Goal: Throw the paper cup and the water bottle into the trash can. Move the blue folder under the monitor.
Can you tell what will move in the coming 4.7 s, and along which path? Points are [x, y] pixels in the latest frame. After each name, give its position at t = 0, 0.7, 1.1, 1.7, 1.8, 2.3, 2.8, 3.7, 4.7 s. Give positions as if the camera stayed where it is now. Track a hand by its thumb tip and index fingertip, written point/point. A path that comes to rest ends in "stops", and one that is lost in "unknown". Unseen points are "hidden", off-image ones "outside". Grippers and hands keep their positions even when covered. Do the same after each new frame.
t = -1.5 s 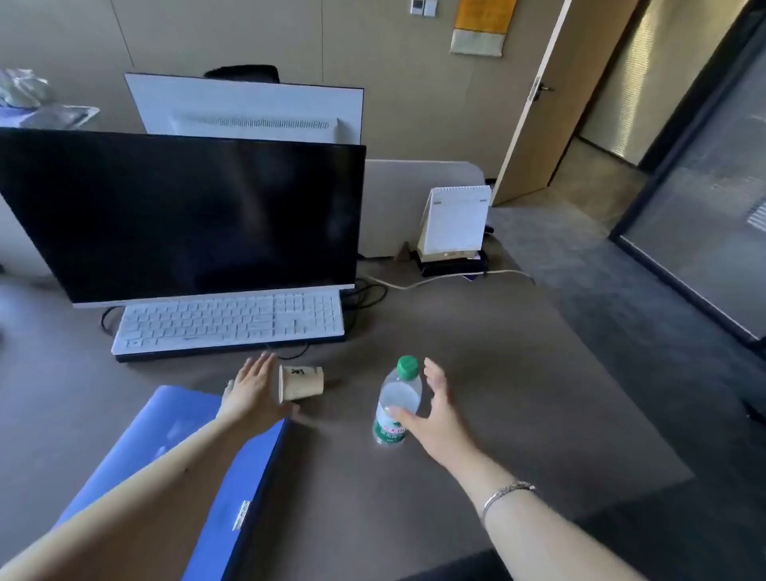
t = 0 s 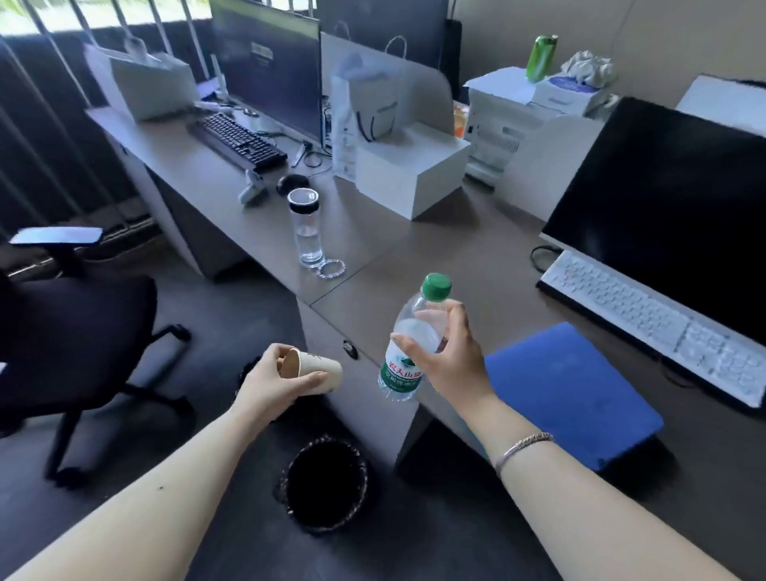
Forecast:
paper cup: [314, 370] [314, 486] [311, 489] [307, 493] [307, 493] [307, 493] hidden hidden hidden
water bottle with green cap: [414, 339] [335, 463] [331, 464] [329, 474] [327, 473] [319, 478] [319, 478] hidden hidden
blue folder: [567, 393] [567, 393] [567, 393] [567, 393] [567, 393] [567, 393] [567, 393] [540, 416] [502, 329]
left hand: [325, 376]/[302, 358] [323, 486]/[309, 473] [328, 502]/[319, 472] [303, 477]/[303, 461] [301, 474]/[301, 459] [291, 431]/[298, 430] [345, 376]/[328, 333] [529, 375]/[493, 366] [492, 294]/[457, 291]
right hand: [393, 336]/[427, 310] [323, 466]/[339, 444] [322, 472]/[332, 449] [319, 482]/[333, 458] [323, 480]/[340, 457] [331, 439]/[315, 439] [341, 381]/[362, 334] [589, 445]/[604, 454] [565, 348]/[576, 349]

